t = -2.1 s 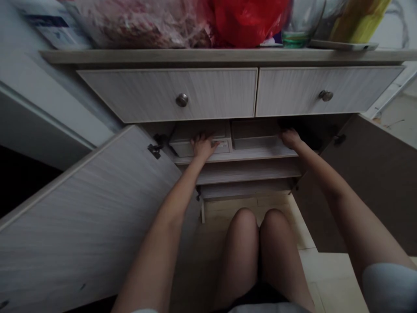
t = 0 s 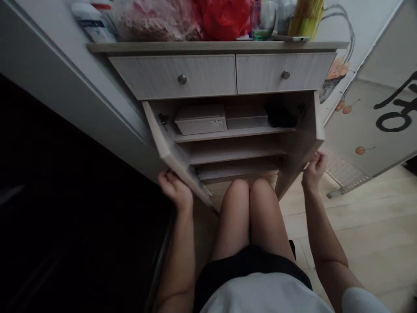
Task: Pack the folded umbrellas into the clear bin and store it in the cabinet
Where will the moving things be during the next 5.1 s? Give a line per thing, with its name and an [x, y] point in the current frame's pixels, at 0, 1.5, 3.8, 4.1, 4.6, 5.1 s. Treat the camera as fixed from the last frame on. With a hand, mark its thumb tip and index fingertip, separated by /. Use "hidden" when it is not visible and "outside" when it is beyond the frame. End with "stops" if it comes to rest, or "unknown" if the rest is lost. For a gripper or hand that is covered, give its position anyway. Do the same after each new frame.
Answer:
left-hinged light wood cabinet door: [176, 162] [199, 136] [199, 137] [199, 136] [198, 140] [191, 147]
right-hinged light wood cabinet door: hidden [273, 132] [273, 133] [273, 133] [275, 135] [280, 139]
left hand: [167, 174]/[169, 170] [232, 117]/[236, 120] [229, 119]/[234, 130] [233, 122]/[234, 123] [231, 131]/[232, 134] [212, 154]/[215, 157]

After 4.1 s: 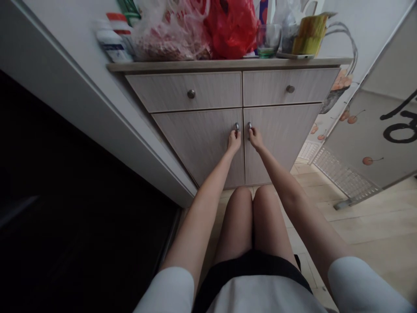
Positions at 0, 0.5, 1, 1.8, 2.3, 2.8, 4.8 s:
left-hinged light wood cabinet door: [205, 146] [205, 150] [198, 158] [165, 179] [150, 184] [134, 186] [138, 177]
right-hinged light wood cabinet door: [278, 143] [280, 145] [286, 149] [308, 159] [337, 163] hidden [347, 160]
left hand: [238, 132]/[240, 133] [236, 141]/[238, 144] [218, 166]/[221, 167] [142, 206]/[145, 204] [123, 207]/[124, 211] [102, 215]/[103, 210] [235, 133]/[235, 135]
right hand: [249, 127]/[247, 128] [254, 134]/[251, 138] [270, 150]/[266, 150] [330, 174]/[322, 174] [374, 179]/[368, 177] unknown

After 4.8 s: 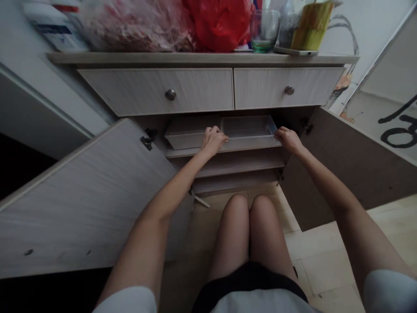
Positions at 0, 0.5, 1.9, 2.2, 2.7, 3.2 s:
clear plastic bin: [249, 131] [252, 177] hidden [248, 189] stops
navy folded umbrella: hidden [273, 130] [273, 130] [273, 130] [267, 131] [254, 146]
left hand: [228, 140]/[228, 141] [221, 196]/[224, 196] unknown
right hand: [276, 137]/[274, 140] [287, 186]/[284, 189] [276, 163]/[275, 162] [272, 136]/[277, 133] [268, 141]/[276, 135] [268, 154]/[266, 144]

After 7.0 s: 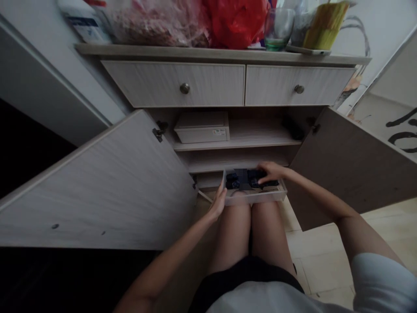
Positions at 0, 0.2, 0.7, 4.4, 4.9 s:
clear plastic bin: [253, 185] [254, 183] [255, 183] hidden [274, 171]
white box sleeve: [203, 129] [203, 129] [203, 129] [210, 134] [204, 149]
blue plaid folded umbrella: [251, 181] [276, 166] stops
black patterned folded umbrella: [293, 129] [293, 129] [290, 125] [279, 176] [279, 176]
left hand: [227, 185]/[225, 176] [227, 185]/[226, 176] [227, 185]/[227, 177] [184, 133]/[189, 138] [172, 152]/[178, 153]
right hand: [259, 180]/[257, 169] [281, 138]/[283, 133] [293, 134]/[295, 130] unknown

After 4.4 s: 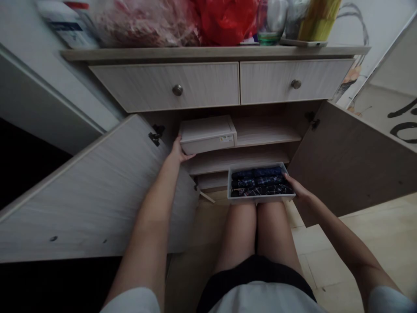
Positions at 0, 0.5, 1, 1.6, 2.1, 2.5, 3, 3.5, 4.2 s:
clear plastic bin: hidden [274, 170] [277, 167] [277, 166] [267, 166] [262, 165] hidden hidden hidden
white box sleeve: [208, 136] [202, 152] [210, 162] [210, 163] [224, 163] [231, 164] [241, 164] [239, 161] [237, 136]
left hand: [181, 136]/[187, 140] [170, 156]/[176, 156] [175, 169]/[184, 168] [175, 170]/[185, 168] [190, 169]/[197, 167] [199, 170]/[204, 169] [209, 170]/[214, 170] [207, 170]/[212, 168] [208, 135]/[216, 140]

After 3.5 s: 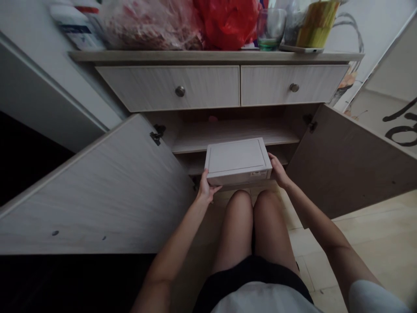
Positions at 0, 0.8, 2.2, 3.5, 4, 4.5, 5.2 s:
left-hinged light wood cabinet door: [116, 190] [116, 190] [116, 190] [116, 190] [132, 189] [147, 188] [197, 162]
right-hinged light wood cabinet door: [350, 164] [350, 164] [350, 164] [350, 164] hidden hidden [285, 148]
white box sleeve: [238, 161] [237, 137] [236, 124] stops
left hand: [207, 169]/[211, 168] [208, 135]/[215, 140] [231, 135]/[227, 125] [169, 178]/[162, 169] unknown

